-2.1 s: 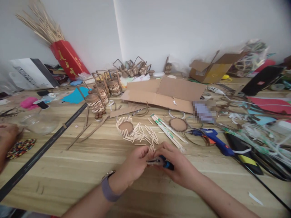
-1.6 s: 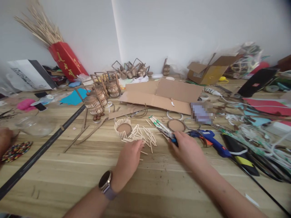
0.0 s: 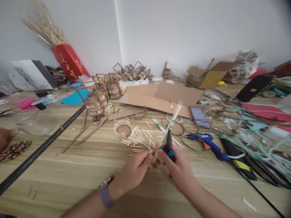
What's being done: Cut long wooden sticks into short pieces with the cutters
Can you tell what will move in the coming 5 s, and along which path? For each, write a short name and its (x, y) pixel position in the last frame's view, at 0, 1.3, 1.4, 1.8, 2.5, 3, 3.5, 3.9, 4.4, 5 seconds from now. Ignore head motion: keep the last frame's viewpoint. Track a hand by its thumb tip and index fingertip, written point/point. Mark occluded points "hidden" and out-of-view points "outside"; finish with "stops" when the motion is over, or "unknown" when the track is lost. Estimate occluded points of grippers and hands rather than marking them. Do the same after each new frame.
blue-handled cutting pliers: (170, 150) (156, 168) (162, 176) (270, 145) (161, 162) (171, 147) (172, 147) (163, 157) (164, 156) (155, 161)
long wooden stick: hidden (146, 159) (139, 152) (148, 155) (155, 176) (165, 149) (168, 139) (145, 136) (137, 131) (140, 129)
long wooden stick: hidden (145, 162) (138, 155) (148, 160) (155, 178) (158, 170) (163, 176) stops
clear and green plastic stick wrapper: (171, 124) (162, 184) (182, 171) (248, 131) hidden hidden hidden hidden hidden hidden
left hand: (153, 154)/(157, 162) (140, 140)/(142, 150) (131, 133)/(133, 143) (130, 132)/(131, 139) (142, 138)/(142, 148) (141, 137)/(140, 137) (160, 159)/(163, 171) (152, 147)/(152, 154) (147, 144)/(147, 151) (148, 144)/(148, 153)
right hand: (159, 147)/(161, 152) (151, 173)/(152, 180) (158, 180)/(159, 187) (258, 151)/(273, 155) (155, 166)/(154, 169) (164, 150)/(167, 155) (161, 146)/(164, 152) (151, 163)/(152, 150) (150, 161)/(157, 157) (152, 167)/(150, 167)

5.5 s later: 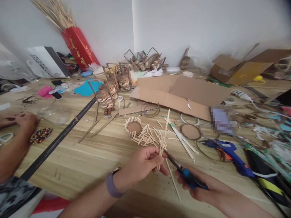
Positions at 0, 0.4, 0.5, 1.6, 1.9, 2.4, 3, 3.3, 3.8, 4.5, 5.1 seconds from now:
blue-handled cutting pliers: (185, 173) (185, 173) (184, 173) (181, 175) (183, 175) (180, 170) (180, 168) (194, 157) (175, 148) (173, 150) (174, 159)
long wooden stick: (164, 138) (176, 150) (176, 151) (178, 153) (181, 153) (180, 150) (181, 143) (173, 136) (182, 146) (188, 147) (180, 147)
short wooden stick piece: (161, 153) (169, 163) (169, 164) (169, 168) (171, 168) (169, 164) (167, 159) hidden hidden hidden hidden
left hand: (167, 156)/(166, 162) (177, 167)/(173, 177) (178, 169)/(174, 179) (178, 170)/(179, 184) (177, 171)/(179, 179) (175, 164)/(177, 182) (172, 158)/(174, 171) (161, 150)/(161, 161) (162, 153)/(162, 148) (160, 155)/(160, 162) (173, 157)/(170, 165)
right hand: (191, 191)/(179, 180) (199, 197)/(180, 183) (198, 197)/(178, 183) (187, 192)/(175, 186) (187, 191)/(178, 187) (187, 188)/(173, 182) (181, 182)/(170, 170) (186, 161)/(182, 154) (171, 150)/(171, 147) (170, 152)/(173, 155) (172, 163)/(164, 147)

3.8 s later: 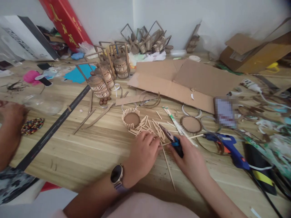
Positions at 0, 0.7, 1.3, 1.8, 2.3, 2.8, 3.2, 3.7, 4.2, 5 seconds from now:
blue-handled cutting pliers: (174, 141) (171, 143) (172, 153) (167, 152) (183, 156) (186, 171) (180, 167) (180, 166) (180, 166) (178, 163)
long wooden stick: (182, 140) (188, 141) (180, 141) (160, 128) (163, 133) (175, 150) (175, 152) (177, 150) (178, 149) (178, 147)
short wooden stick piece: hidden hidden hidden hidden (161, 144) (167, 159) (168, 161) (168, 161) (168, 161) (167, 158)
left hand: (161, 146)/(160, 141) (158, 148)/(158, 154) (172, 152)/(168, 158) (165, 141)/(165, 147) (168, 145)/(166, 152) (177, 162)/(173, 170) (178, 165)/(172, 173) (179, 164)/(175, 175) (177, 165)/(174, 175) (174, 159)/(173, 169)
right hand: (169, 143)/(170, 140) (168, 145)/(171, 148) (170, 156)/(163, 140) (160, 154)/(163, 136) (176, 165)/(174, 161) (199, 195)/(185, 186) (192, 186)/(178, 181) (188, 186)/(178, 180) (182, 180)/(177, 178) (177, 175)/(168, 167)

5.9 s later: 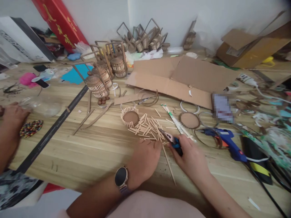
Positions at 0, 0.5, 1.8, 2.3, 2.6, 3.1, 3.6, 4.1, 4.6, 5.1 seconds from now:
blue-handled cutting pliers: (174, 142) (174, 141) (166, 147) (191, 159) (195, 168) (182, 163) (182, 164) (181, 164) (180, 163) (186, 145)
long wooden stick: hidden hidden hidden (163, 143) (169, 148) (173, 152) (174, 152) (175, 152) (174, 152) (168, 145)
short wooden stick piece: hidden hidden hidden (160, 143) (166, 150) (168, 156) (169, 156) (168, 156) (168, 155) (163, 147)
left hand: (156, 148)/(158, 150) (155, 147)/(157, 151) (167, 139)/(168, 146) (169, 143)/(168, 151) (174, 151)/(172, 158) (178, 157)/(172, 167) (178, 158)/(174, 169) (177, 158)/(173, 169) (174, 156)/(174, 167) (165, 148)/(165, 157)
right hand: (171, 142)/(171, 142) (170, 141)/(171, 143) (160, 149)/(162, 134) (181, 165)/(179, 162) (194, 179)/(186, 175) (182, 176)/(175, 175) (180, 177)/(176, 175) (178, 176)/(174, 174) (178, 172)/(175, 171) (180, 146)/(177, 139)

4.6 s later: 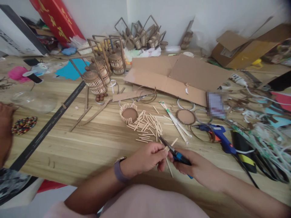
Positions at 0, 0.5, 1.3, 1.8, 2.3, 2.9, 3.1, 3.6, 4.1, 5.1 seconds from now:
blue-handled cutting pliers: (176, 156) (183, 139) (182, 134) (169, 139) (162, 139) (177, 126) (175, 127) (164, 141) (163, 140) (178, 157)
long wooden stick: (171, 145) (166, 139) hidden hidden hidden hidden hidden hidden hidden hidden
long wooden stick: (169, 167) (169, 167) (169, 167) (169, 167) (169, 165) (165, 141) (165, 139) (155, 122) (160, 121) (176, 132)
short wooden stick piece: (165, 149) (161, 141) (157, 135) hidden hidden hidden hidden hidden hidden (166, 148)
left hand: (172, 149)/(171, 160) (162, 143)/(162, 151) (161, 135)/(160, 145) (169, 141)/(165, 152) (141, 126)/(141, 130) (165, 144)/(168, 151) (165, 143)/(165, 150) (160, 135)/(158, 142) (163, 140)/(166, 143) (173, 151)/(170, 159)
right hand: (174, 164)/(172, 163) (177, 140)/(174, 134) (170, 137)/(172, 140) (163, 146)/(162, 137) (162, 144)/(161, 134) (167, 130)/(168, 129) (165, 130)/(165, 127) (155, 150)/(155, 137) (158, 147)/(156, 132) (179, 164)/(174, 166)

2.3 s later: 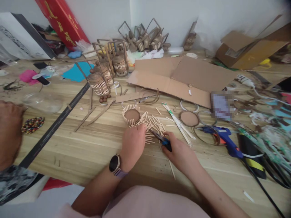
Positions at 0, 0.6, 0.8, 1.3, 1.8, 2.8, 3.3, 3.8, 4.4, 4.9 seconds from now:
blue-handled cutting pliers: (164, 141) (180, 128) (178, 129) (166, 143) (166, 142) (181, 159) (180, 159) (180, 159) stops
long wooden stick: (171, 167) (167, 142) (167, 139) (157, 123) (163, 122) (178, 134) (180, 138) (182, 138) stops
left hand: (144, 128)/(143, 131) (168, 146)/(171, 153) (168, 145)/(167, 152) (162, 136)/(161, 144) (166, 142)/(168, 145) (176, 153)/(172, 161) (176, 155)/(174, 163) (178, 156)/(174, 165) (177, 156)/(175, 166) (175, 151)/(172, 161)
right hand: (165, 146)/(163, 136) (170, 131)/(170, 131) (168, 132)/(168, 129) (157, 152)/(158, 138) (161, 149)/(159, 133) (182, 167)/(177, 168) unknown

